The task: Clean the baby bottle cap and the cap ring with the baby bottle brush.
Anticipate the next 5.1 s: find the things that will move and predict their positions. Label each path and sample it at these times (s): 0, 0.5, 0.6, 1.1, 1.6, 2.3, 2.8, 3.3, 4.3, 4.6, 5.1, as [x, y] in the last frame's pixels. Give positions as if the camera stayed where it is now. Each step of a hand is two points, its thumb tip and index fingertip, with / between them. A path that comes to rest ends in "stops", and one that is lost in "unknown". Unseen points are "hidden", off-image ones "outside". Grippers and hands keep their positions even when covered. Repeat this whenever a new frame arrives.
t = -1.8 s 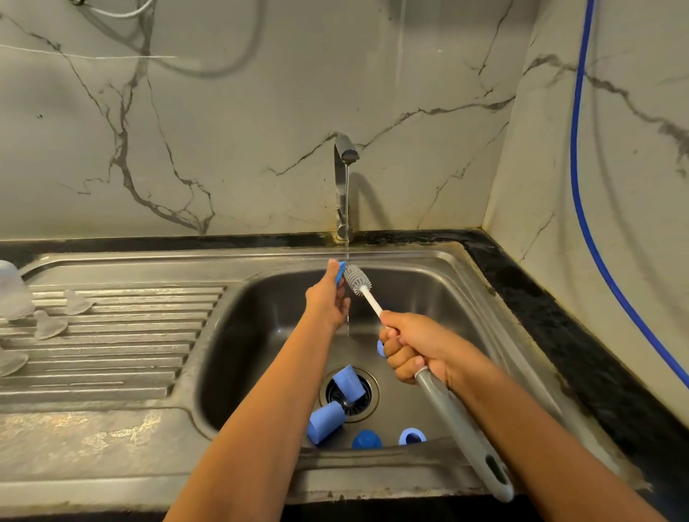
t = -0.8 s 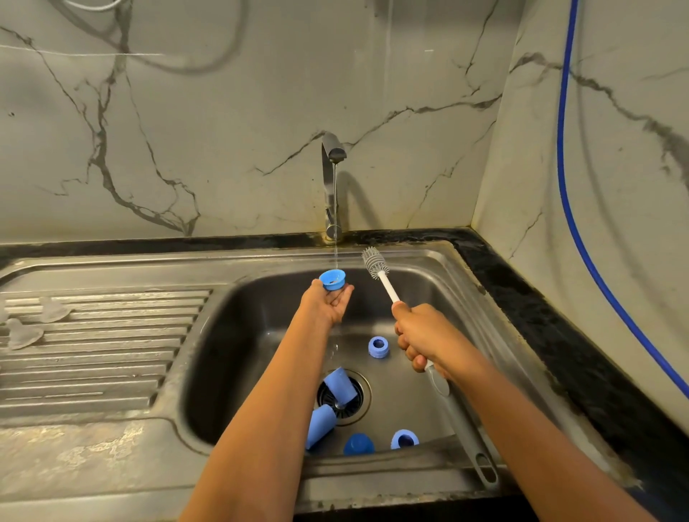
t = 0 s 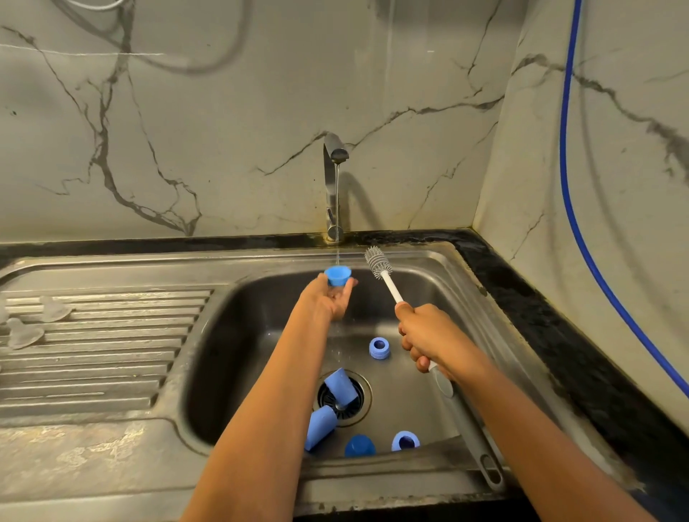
grey and white bottle brush: [432, 365] [433, 365] [433, 365] [434, 366] [414, 346] [420, 347] [424, 347] [425, 347] [427, 348] [427, 349] [419, 351]
bright blue cap ring: [338, 276] [342, 251] [342, 261] [337, 265] [335, 284] [337, 264] [333, 274] [337, 268] [338, 255] [341, 260] [326, 249]
left hand: [332, 270]/[348, 276] [333, 246]/[341, 253] [343, 254]/[339, 256] [332, 259]/[333, 267] [326, 287]/[336, 290] [333, 271]/[342, 270] [327, 275]/[333, 278] [343, 264]/[328, 264] [334, 256]/[342, 250] [332, 252]/[332, 249] [341, 247]/[314, 227]
right hand: [401, 306]/[399, 330] [402, 306]/[401, 331] [402, 306]/[403, 331] [404, 308]/[404, 331] [392, 299]/[390, 316] [394, 300]/[395, 318] [398, 299]/[399, 316] [398, 297]/[399, 316] [399, 298]/[401, 317] [399, 299]/[400, 317] [389, 302]/[390, 322]

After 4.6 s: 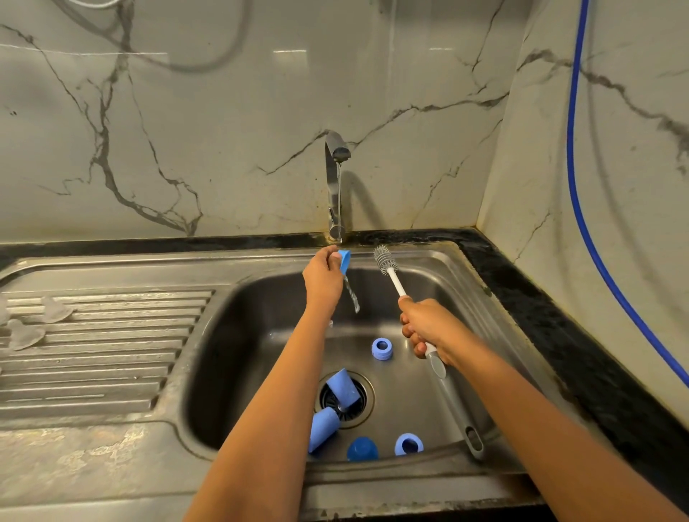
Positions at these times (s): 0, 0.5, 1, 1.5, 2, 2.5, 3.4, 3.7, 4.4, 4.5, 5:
grey and white bottle brush: [431, 351] [422, 353] [411, 355] [341, 358] [321, 358] [392, 351] [436, 347] [436, 347] [432, 367] [437, 366] [453, 357]
bright blue cap ring: [343, 260] [327, 249] [275, 279] [145, 285] [104, 299] [101, 307] stops
lavender-blue cap ring: [381, 349] [381, 349] [381, 349] [381, 349] [381, 349] [381, 349] [383, 348] [374, 356] [337, 276] [338, 281] [334, 303]
left hand: [334, 252]/[334, 249] [342, 248]/[316, 226] [290, 281]/[269, 260] [163, 284]/[141, 273] [114, 299]/[96, 287] [252, 273]/[241, 262] [375, 351]/[382, 339] [367, 360]/[362, 353] [331, 264]/[338, 277] [332, 264]/[342, 284] [319, 292]/[339, 297]
right hand: [402, 299]/[402, 318] [392, 303]/[393, 323] [374, 303]/[377, 326] [302, 313]/[303, 334] [283, 315]/[283, 335] [360, 307]/[360, 324] [409, 324]/[412, 331] [408, 324]/[411, 332] [397, 313]/[403, 334] [398, 310]/[405, 333] [398, 323]/[414, 353]

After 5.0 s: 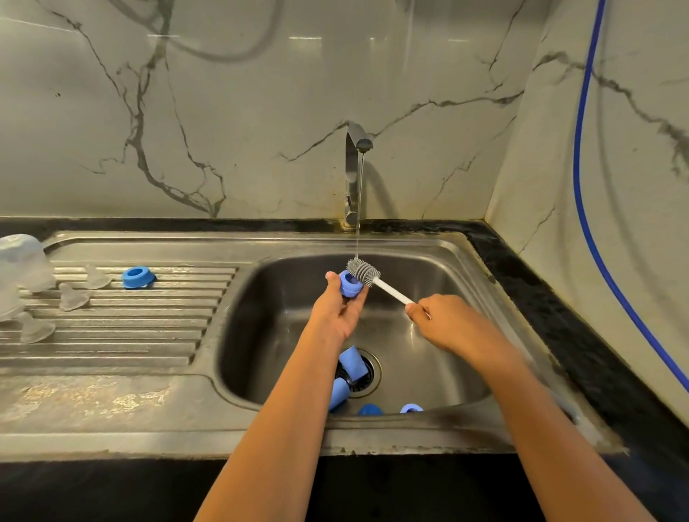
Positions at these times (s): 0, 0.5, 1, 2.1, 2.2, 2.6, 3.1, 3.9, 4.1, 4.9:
grey and white bottle brush: [458, 333] [451, 339] [448, 336] [444, 336] [440, 333] [449, 332] [447, 329] [450, 329] [446, 324] [447, 330]
lavender-blue cap ring: [350, 283] [344, 280] [352, 278] [348, 270] [347, 268] [345, 269] [347, 256] [337, 262] [358, 259] [335, 266]
left hand: [337, 272]/[354, 278] [338, 265]/[351, 270] [343, 263]/[356, 267] [343, 259]/[354, 263] [341, 260]/[354, 263] [337, 262]/[354, 262] [345, 258]/[352, 254] [329, 256]/[348, 260] [364, 260]/[366, 262] [343, 256]/[359, 261]

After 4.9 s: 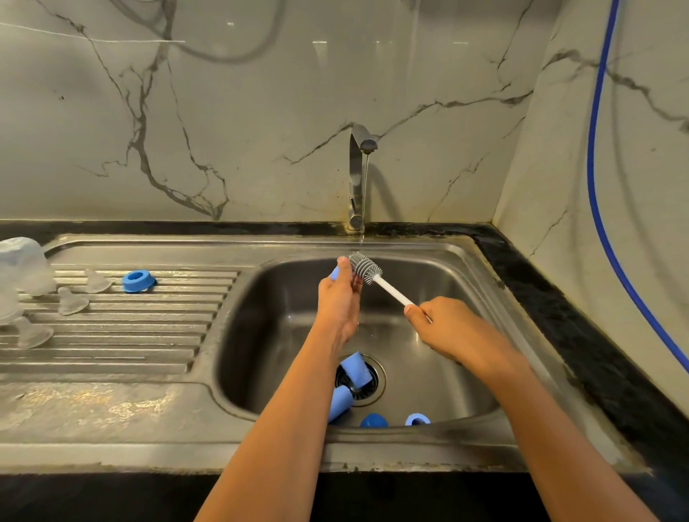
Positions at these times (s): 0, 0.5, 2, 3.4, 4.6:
grey and white bottle brush: [454, 338] [461, 331] [451, 336] [464, 329] [481, 331]
lavender-blue cap ring: [338, 271] [359, 266] [350, 265] [371, 270] [359, 242]
left hand: [346, 260]/[363, 266] [366, 266]/[363, 265] [354, 265]/[354, 260] [369, 268]/[375, 263] [352, 233]/[364, 245]
right hand: [409, 303]/[427, 335] [423, 296]/[438, 327] [412, 299]/[426, 329] [427, 293]/[441, 321] [446, 290]/[450, 308]

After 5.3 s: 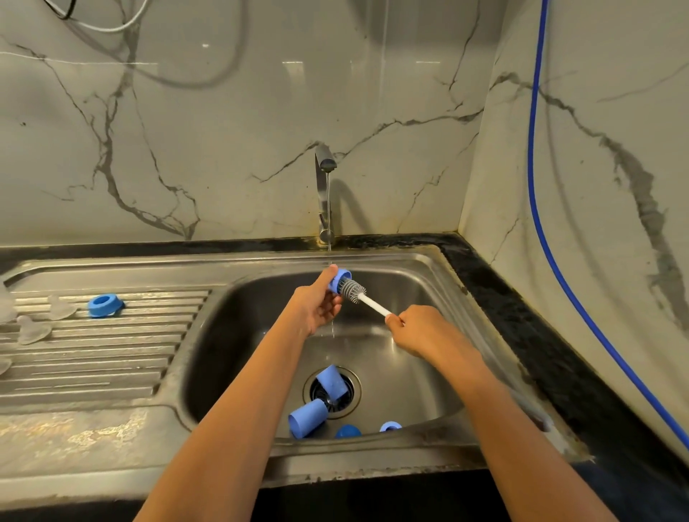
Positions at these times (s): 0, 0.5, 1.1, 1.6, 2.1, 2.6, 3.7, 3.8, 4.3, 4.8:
grey and white bottle brush: [434, 339] [428, 358] [421, 351] [414, 350] [413, 359] [419, 360] [434, 336] [429, 345] [418, 355] [410, 355]
lavender-blue cap ring: [340, 281] [330, 296] [329, 296] [322, 297] [324, 295] [328, 296] [323, 297] [322, 296] [326, 293] [330, 288]
left hand: [336, 265]/[343, 290] [325, 289]/[334, 305] [324, 281]/[335, 303] [315, 281]/[333, 306] [318, 278]/[333, 303] [321, 282]/[332, 303] [316, 284]/[326, 306] [314, 283]/[326, 303] [319, 280]/[333, 299] [324, 277]/[338, 295]
right hand: [392, 311]/[405, 338] [377, 329]/[397, 353] [380, 319]/[392, 346] [371, 322]/[388, 351] [368, 331]/[385, 357] [375, 331]/[391, 359] [397, 292]/[407, 324] [384, 317]/[401, 346] [376, 327]/[393, 354] [369, 322]/[381, 350]

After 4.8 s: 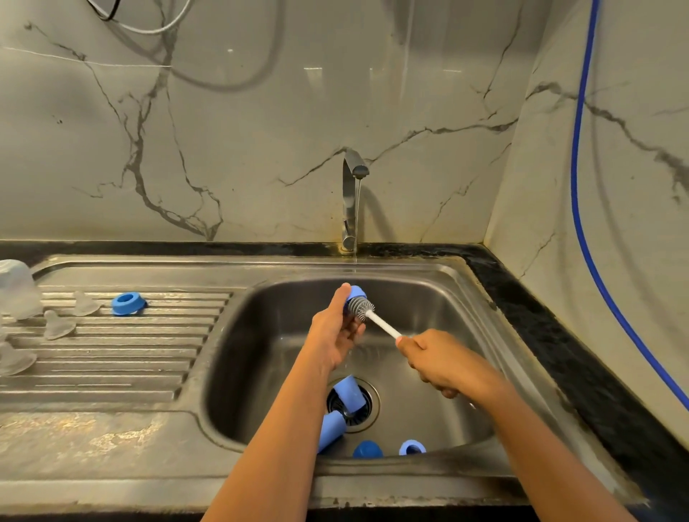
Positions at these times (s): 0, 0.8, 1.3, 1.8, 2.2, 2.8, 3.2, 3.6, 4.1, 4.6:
grey and white bottle brush: [441, 373] [423, 387] [441, 393] [433, 404] [439, 399] [439, 391] [441, 400] [446, 390] [448, 387] [451, 383]
lavender-blue cap ring: [355, 297] [352, 306] [345, 288] [348, 293] [362, 293] [364, 297] [331, 305] [350, 298] [346, 267] [350, 264]
left hand: [350, 285]/[363, 305] [355, 282]/[361, 316] [334, 280]/[361, 292] [341, 281]/[356, 300] [353, 283]/[369, 303] [358, 280]/[371, 303] [326, 292]/[338, 308] [359, 287]/[354, 292] [351, 261]/[340, 268] [340, 263]/[348, 266]
right hand: [398, 335]/[410, 366] [385, 342]/[389, 369] [382, 336]/[406, 352] [383, 348]/[393, 371] [390, 344]/[397, 368] [388, 332]/[403, 351] [387, 345]/[398, 368] [404, 340]/[409, 359] [407, 335]/[412, 355] [412, 333]/[417, 351]

